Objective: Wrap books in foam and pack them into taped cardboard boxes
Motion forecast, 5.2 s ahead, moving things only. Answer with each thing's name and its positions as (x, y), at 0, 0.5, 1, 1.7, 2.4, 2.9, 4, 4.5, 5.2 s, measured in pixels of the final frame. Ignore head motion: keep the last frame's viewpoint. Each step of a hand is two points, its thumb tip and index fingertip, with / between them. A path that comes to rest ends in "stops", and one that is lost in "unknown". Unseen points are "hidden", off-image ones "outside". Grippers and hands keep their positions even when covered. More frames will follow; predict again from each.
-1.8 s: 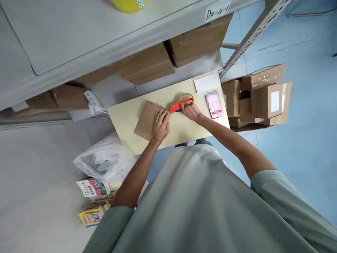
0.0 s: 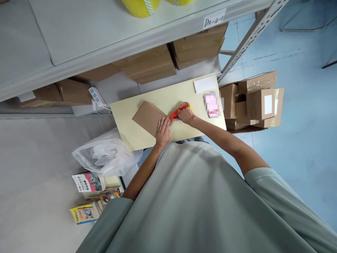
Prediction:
small brown cardboard box: (150, 119) (149, 119) (134, 128) (134, 128) (155, 122) (169, 122) (178, 123) (177, 124) (172, 115)
orange and blue tape dispenser: (180, 111) (180, 111) (168, 97) (93, 16) (95, 21) stops
left hand: (169, 127)/(170, 119) (169, 127)/(172, 119) (158, 116)/(158, 105) (90, 63)/(76, 36) (149, 102)/(143, 100) (157, 119)/(154, 120) (171, 123)/(168, 125) (165, 126)/(168, 128) (167, 128)/(163, 122)
right hand: (181, 115)/(180, 114) (180, 115)/(180, 115) (160, 104)/(170, 98) (86, 25)/(89, 9) (174, 124)/(170, 126) (190, 123)/(188, 118) (193, 113)/(191, 119) unknown

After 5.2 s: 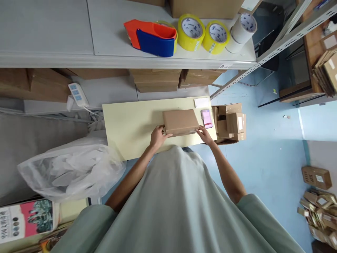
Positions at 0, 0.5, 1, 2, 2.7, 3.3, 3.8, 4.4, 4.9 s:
white adhesive label: (202, 103) (202, 103) (202, 103) (202, 103) (203, 100) (201, 100) (202, 99) (190, 100) (188, 102)
left hand: (173, 133)/(168, 128) (159, 137)/(161, 127) (192, 108)/(192, 108) (195, 111)/(193, 106) (200, 102)/(200, 103) (199, 101)/(199, 103) (197, 102)/(195, 103) (186, 97)/(185, 101) (183, 96)/(182, 101)
right hand: (195, 128)/(193, 127) (193, 130)/(192, 124) (209, 106)/(206, 106) (205, 106)/(203, 105) (206, 103)/(205, 102) (206, 104)/(205, 105) (210, 99)/(208, 103) (196, 96)/(196, 102) (192, 97)/(195, 102)

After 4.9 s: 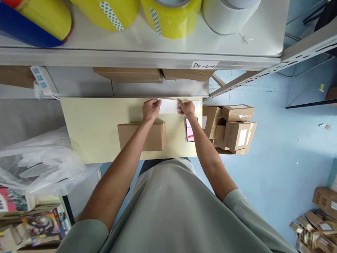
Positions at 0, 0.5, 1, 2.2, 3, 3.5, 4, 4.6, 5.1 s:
white adhesive label: (168, 106) (169, 106) (154, 113) (189, 170) (153, 184) (120, 186) (70, 180) (29, 192) (53, 189)
white label backing paper: hidden hidden hidden hidden hidden (115, 187) (56, 169) outside hidden
left hand: (161, 99)/(160, 105) (161, 101)/(161, 107) (145, 107)/(146, 115) (168, 193)/(168, 192) (159, 195)/(161, 195) (113, 188)/(115, 190) (23, 180)/(32, 177) outside outside
right hand: (178, 99)/(180, 108) (178, 99)/(180, 107) (175, 99)/(177, 108) (189, 179)/(190, 173) (161, 196)/(161, 193) (124, 191)/(131, 191) (76, 192)/(97, 189) (17, 207)/(54, 200) (50, 197)/(73, 193)

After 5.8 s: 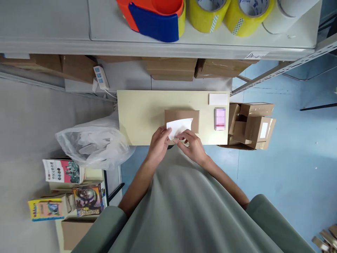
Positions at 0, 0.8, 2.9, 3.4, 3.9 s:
right hand: (175, 140)/(174, 140) (194, 129)/(194, 132) (192, 128)/(195, 130) (189, 127)/(191, 129) (183, 124)/(185, 125)

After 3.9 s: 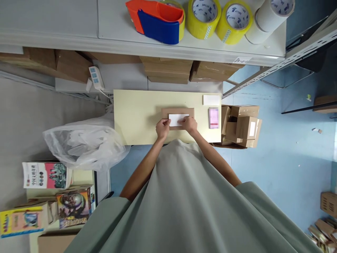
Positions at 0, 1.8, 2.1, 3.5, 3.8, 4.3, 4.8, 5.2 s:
small brown cardboard box: (178, 118) (178, 118) (177, 119) (191, 140) (191, 142) (214, 152) (230, 149) (226, 129)
left hand: (170, 119)/(170, 121) (171, 126)/(167, 123) (171, 126)/(166, 124) (178, 145)/(178, 141) (179, 150)/(179, 146) (212, 155)/(207, 152) (236, 146)/(234, 142) (245, 123)/(244, 118)
right hand: (179, 122)/(181, 123) (170, 118)/(172, 125) (186, 120)/(189, 126) (209, 143)/(206, 140) (209, 149)/(207, 146) (243, 159)/(235, 157) (250, 158)/(246, 161) (242, 141)/(237, 141)

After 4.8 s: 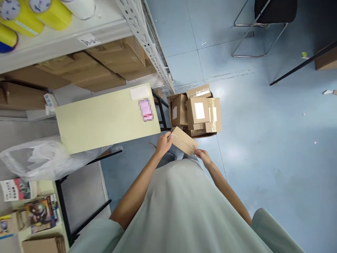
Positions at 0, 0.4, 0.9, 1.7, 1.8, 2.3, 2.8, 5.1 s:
small brown cardboard box: (183, 141) (176, 119) (174, 110) (174, 110) (174, 110) hidden hidden hidden
flattened brown cardboard box: (41, 246) (41, 246) (41, 246) (41, 246) (41, 246) (41, 246) (41, 246) (51, 245)
left hand: (171, 136)/(172, 132) (172, 108)/(173, 103) (162, 120)/(163, 114) (68, 202)/(85, 184) (44, 224)/(62, 203) outside outside outside
right hand: (194, 147)/(193, 151) (183, 129)/(179, 130) (182, 132)/(179, 134) (89, 181)/(93, 175) (66, 198)/(74, 191) outside outside (49, 247)/(53, 239)

